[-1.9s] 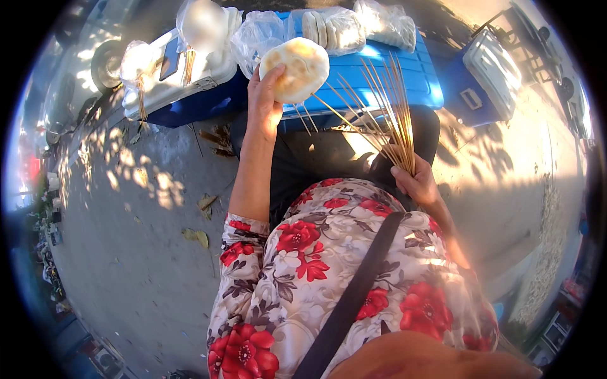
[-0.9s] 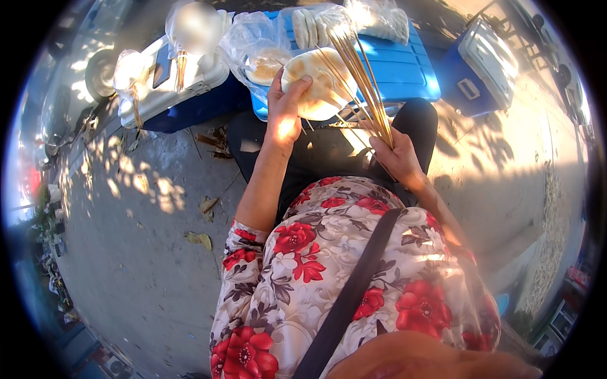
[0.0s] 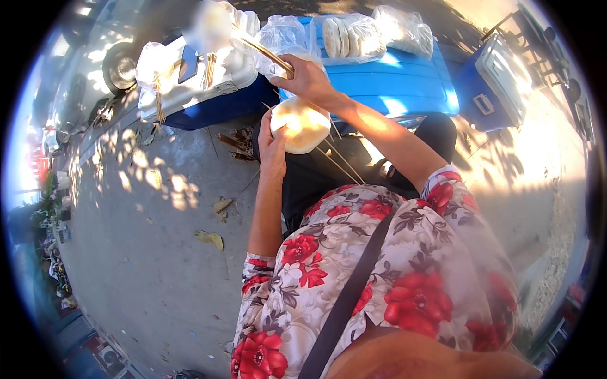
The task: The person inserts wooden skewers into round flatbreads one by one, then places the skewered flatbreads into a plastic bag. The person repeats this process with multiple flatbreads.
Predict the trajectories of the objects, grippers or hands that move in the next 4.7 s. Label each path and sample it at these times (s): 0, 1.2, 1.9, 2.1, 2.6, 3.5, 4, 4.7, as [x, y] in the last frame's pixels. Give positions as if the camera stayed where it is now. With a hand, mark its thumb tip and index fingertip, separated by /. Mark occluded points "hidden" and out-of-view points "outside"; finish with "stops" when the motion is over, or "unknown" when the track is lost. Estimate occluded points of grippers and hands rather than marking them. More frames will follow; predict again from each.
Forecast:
bundle of wooden skewers: [266, 53] [278, 11] [285, 41] [364, 49] [392, 105] [400, 104] [390, 105] [383, 96]
round browned flatbread: [301, 125] [301, 94] [298, 74] [293, 66] stops
round brown-spotted flatbread: [331, 38] [331, 38] [331, 38] [331, 38] [315, 37] [315, 43] [316, 43] [340, 62]
clear plastic bag with handles: [286, 44] [296, 47] [304, 39] [301, 47] [285, 49] stops
left hand: [289, 124]/[279, 107] [293, 85]/[284, 59] [286, 77]/[280, 75] [324, 85]/[318, 79] [321, 39]/[307, 26] [298, 44]/[279, 31] [305, 48]/[296, 38] [318, 59]/[324, 47]
right hand: [275, 80]/[281, 65] [303, 36]/[316, 32] [313, 68]/[316, 60] [364, 78]/[354, 81] [390, 130]/[376, 120] [387, 137]/[384, 125] [390, 157]/[385, 141] [385, 146]/[382, 130]

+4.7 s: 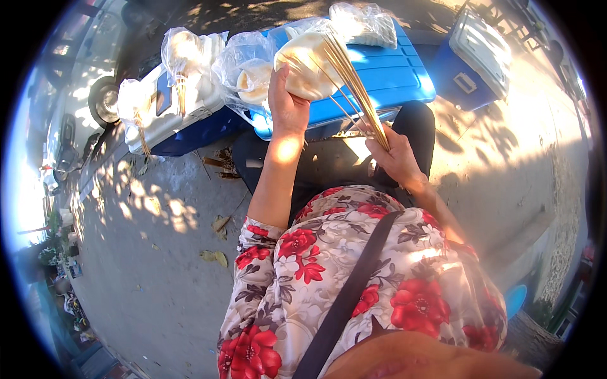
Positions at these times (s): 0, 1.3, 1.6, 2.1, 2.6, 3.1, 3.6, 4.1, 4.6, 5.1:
bundle of wooden skewers: [358, 93] [384, 114] [391, 121] [378, 109] [366, 94] [301, 61] [254, 45] [268, 61] [376, 118] [360, 93]
round brown-spotted flatbread: [309, 66] [298, 67] [295, 67] [315, 78] [334, 93] [232, 143] [264, 108] [251, 81] stops
round pale flatbread: hidden hidden hidden [298, 43] [298, 43] [298, 43] [298, 43] [298, 43] [291, 47] [269, 43]
clear plastic bag with handles: [244, 68] [244, 68] [244, 68] [244, 68] [244, 68] [244, 68] [256, 62] [253, 64] [238, 70] [238, 70]
left hand: [288, 68]/[293, 54] [280, 61]/[279, 54] [279, 61]/[276, 53] [302, 72]/[297, 59] [325, 85]/[316, 71] [226, 154]/[209, 144] [261, 99]/[255, 81] [260, 103]/[255, 98] [297, 49]/[282, 39] [265, 53]/[251, 42]
right hand: [368, 142]/[363, 126] [387, 158]/[377, 142] [395, 165]/[384, 143] [385, 152]/[376, 133] [371, 136]/[364, 118] [319, 104]/[313, 96] [279, 68]/[286, 63] [303, 89]/[305, 88] [374, 129]/[363, 125] [363, 133]/[354, 117]

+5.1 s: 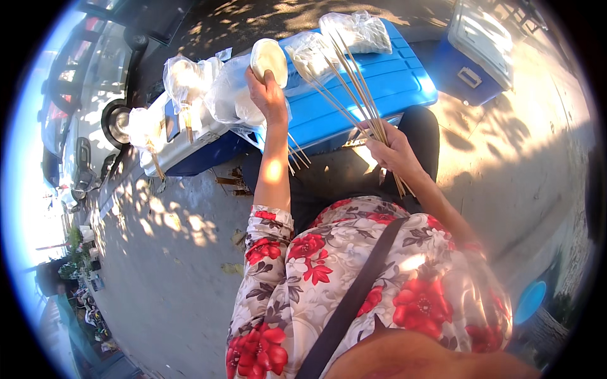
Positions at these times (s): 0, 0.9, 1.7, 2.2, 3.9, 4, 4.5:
bundle of wooden skewers: [362, 102] [358, 107] [349, 94] [356, 90] [358, 91] [356, 92] [278, 86]
round pale flatbread: [269, 63] [285, 82] [322, 96] [309, 95] [321, 110] [321, 110] [222, 172]
left hand: [268, 71]/[253, 62] [272, 80]/[266, 70] [307, 89]/[306, 76] [294, 86]/[297, 74] [318, 98]/[314, 85] [319, 99]/[314, 86] [229, 175]/[211, 166]
right hand: [369, 141]/[359, 127] [378, 154]/[369, 138] [363, 140]/[356, 126] [373, 135]/[364, 131] [369, 138]/[363, 128] [367, 138]/[362, 128] [309, 119]/[303, 107]

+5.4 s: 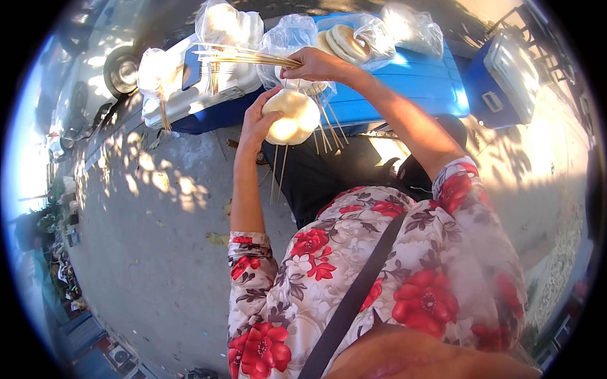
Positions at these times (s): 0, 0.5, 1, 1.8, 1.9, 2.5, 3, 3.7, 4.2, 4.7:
bundle of wooden skewers: [256, 59] [301, 15] [278, 91] [393, 120] [391, 119] [379, 75] [391, 68] [393, 101] [389, 93] [385, 84]
round pale flatbread: [290, 117] [295, 79] [301, 69] [292, 67] stops
round cream-colored flatbread: [324, 43] [324, 43] [324, 43] [324, 43] [324, 43] [357, 40] [336, 33] [336, 43] [362, 62] [374, 71]
clear plastic bag with handles: [292, 47] [297, 50] [295, 55] [279, 51] stops
open clear bag of flatbreads: [358, 42] [358, 42] [358, 42] [343, 44] [341, 45] [359, 35] [353, 33] stops
left hand: [281, 115]/[280, 90] [286, 75]/[282, 60] [276, 78]/[269, 68] [300, 41]/[297, 39] [298, 41]/[295, 37] [344, 45]/[340, 22] [304, 36]/[297, 21] [308, 44]/[302, 32] [334, 61]/[333, 49] [346, 71]/[344, 60]
right hand: [283, 74]/[284, 72] [312, 43]/[327, 54] [312, 101]/[308, 88] [389, 132]/[378, 129] [388, 132]/[376, 129] [382, 95]/[371, 87] [387, 95]/[379, 84] [398, 148]/[392, 131] [393, 136]/[388, 121] [388, 127]/[383, 114]

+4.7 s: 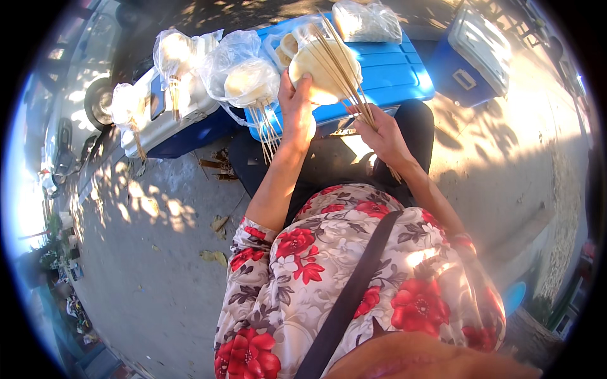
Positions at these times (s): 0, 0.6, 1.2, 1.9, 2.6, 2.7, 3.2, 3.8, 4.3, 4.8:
bundle of wooden skewers: [349, 81] [347, 86] [378, 103] [376, 99] [366, 89] [362, 88] [324, 91] [233, 70] [264, 37] [294, 96]
round cream-colored flatbread: [324, 71] [315, 74] [287, 70] [303, 75] [323, 85] [325, 87] [301, 103] [246, 105] [260, 77] [259, 80]
clear plastic bag with handles: [240, 68] [240, 68] [240, 68] [240, 68] [240, 68] [240, 68] [240, 68] [254, 56] [258, 62] [254, 65]
left hand: [308, 75]/[306, 64] [296, 68]/[296, 58] [270, 66]/[267, 57] [289, 70]/[285, 59] [311, 79]/[306, 67] [315, 82]/[309, 67] [292, 119]/[285, 101] [236, 107]/[231, 98] [253, 84]/[232, 73] [274, 110]/[251, 97]
right hand: [358, 123]/[351, 111] [362, 124]/[353, 118] [387, 149]/[377, 134] [383, 145]/[374, 128] [367, 128]/[360, 119] [365, 127]/[359, 121] [335, 123]/[339, 127] [268, 81]/[271, 75] [285, 67]/[289, 65] [306, 119]/[301, 117]

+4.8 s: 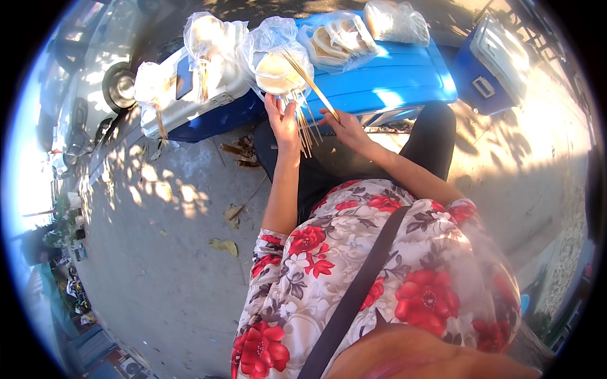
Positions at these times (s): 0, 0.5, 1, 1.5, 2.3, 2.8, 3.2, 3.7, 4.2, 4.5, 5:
bundle of wooden skewers: [315, 90] [316, 79] [244, 71] [286, 106] [339, 88] [348, 89] [330, 100] [322, 121] [245, 76] [272, 29] [318, 59]
round cream-colored flatbread: [281, 72] [285, 64] [285, 64] [301, 67] [326, 66] [329, 67] [336, 64] [330, 66] hidden hidden hidden
clear plastic bag with handles: [277, 57] [282, 52] [282, 52] [296, 65] [321, 68] [325, 68] [328, 66] [322, 67] [350, 102] [360, 100] [285, 55]
left hand: [294, 102]/[271, 88] [286, 97]/[266, 84] [265, 92]/[265, 94] [291, 115]/[294, 112] [332, 119]/[336, 121] [342, 108]/[352, 114] [346, 104]/[360, 96] [342, 106]/[347, 107] [298, 100]/[295, 98] [291, 109]/[287, 98] [304, 89]/[314, 90]
right hand: [325, 113]/[321, 111] [324, 108]/[318, 111] [279, 70]/[286, 63] [313, 120]/[326, 106] [353, 121]/[359, 109] [354, 125]/[357, 108] [349, 119]/[351, 99] [360, 129]/[363, 121] [290, 93]/[306, 93] [325, 49]/[331, 56] [320, 89]/[319, 102]

